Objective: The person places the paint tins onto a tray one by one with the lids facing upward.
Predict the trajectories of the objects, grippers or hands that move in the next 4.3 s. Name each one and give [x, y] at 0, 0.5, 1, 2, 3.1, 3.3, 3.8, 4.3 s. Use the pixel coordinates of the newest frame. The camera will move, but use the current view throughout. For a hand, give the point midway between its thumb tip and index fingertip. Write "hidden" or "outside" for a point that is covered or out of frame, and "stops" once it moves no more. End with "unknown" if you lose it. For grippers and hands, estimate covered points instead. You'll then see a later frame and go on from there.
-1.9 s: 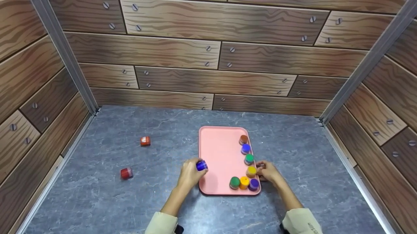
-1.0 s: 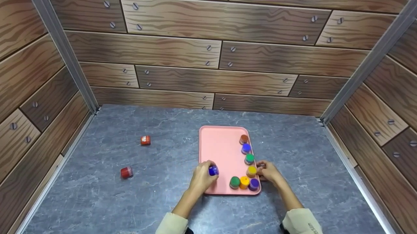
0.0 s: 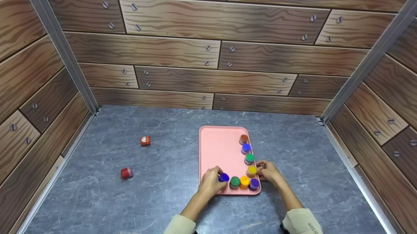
left hand: [230, 180] [229, 182] [230, 182] [194, 169] [141, 171] [139, 172] stops

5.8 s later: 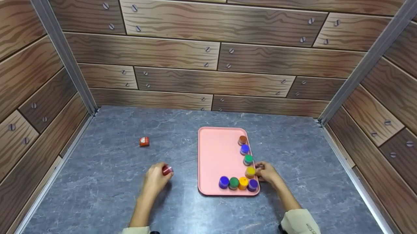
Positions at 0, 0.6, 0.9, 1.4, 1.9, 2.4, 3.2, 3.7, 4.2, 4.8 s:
dark red paint tin: [167, 170] [184, 170] [191, 169] [200, 170] [208, 173] [212, 177] stops
left hand: [177, 171] [194, 170] [201, 171] [209, 172] [216, 175] [219, 179] [218, 180] [202, 166] [170, 151] [155, 146]

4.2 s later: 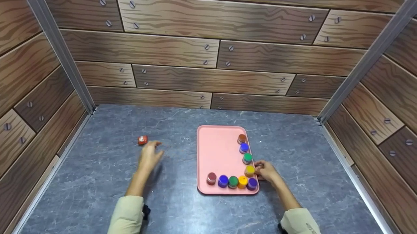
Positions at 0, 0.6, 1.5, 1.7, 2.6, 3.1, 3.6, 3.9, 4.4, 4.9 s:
orange-red paint tin: [143, 140] [143, 140] [145, 147] [146, 149] [159, 148] [174, 147] [187, 149] [193, 151] [200, 153] hidden
left hand: [169, 149] [154, 145] [152, 149] [153, 150] [168, 151] [182, 149] [195, 152] [202, 153] [207, 155] unknown

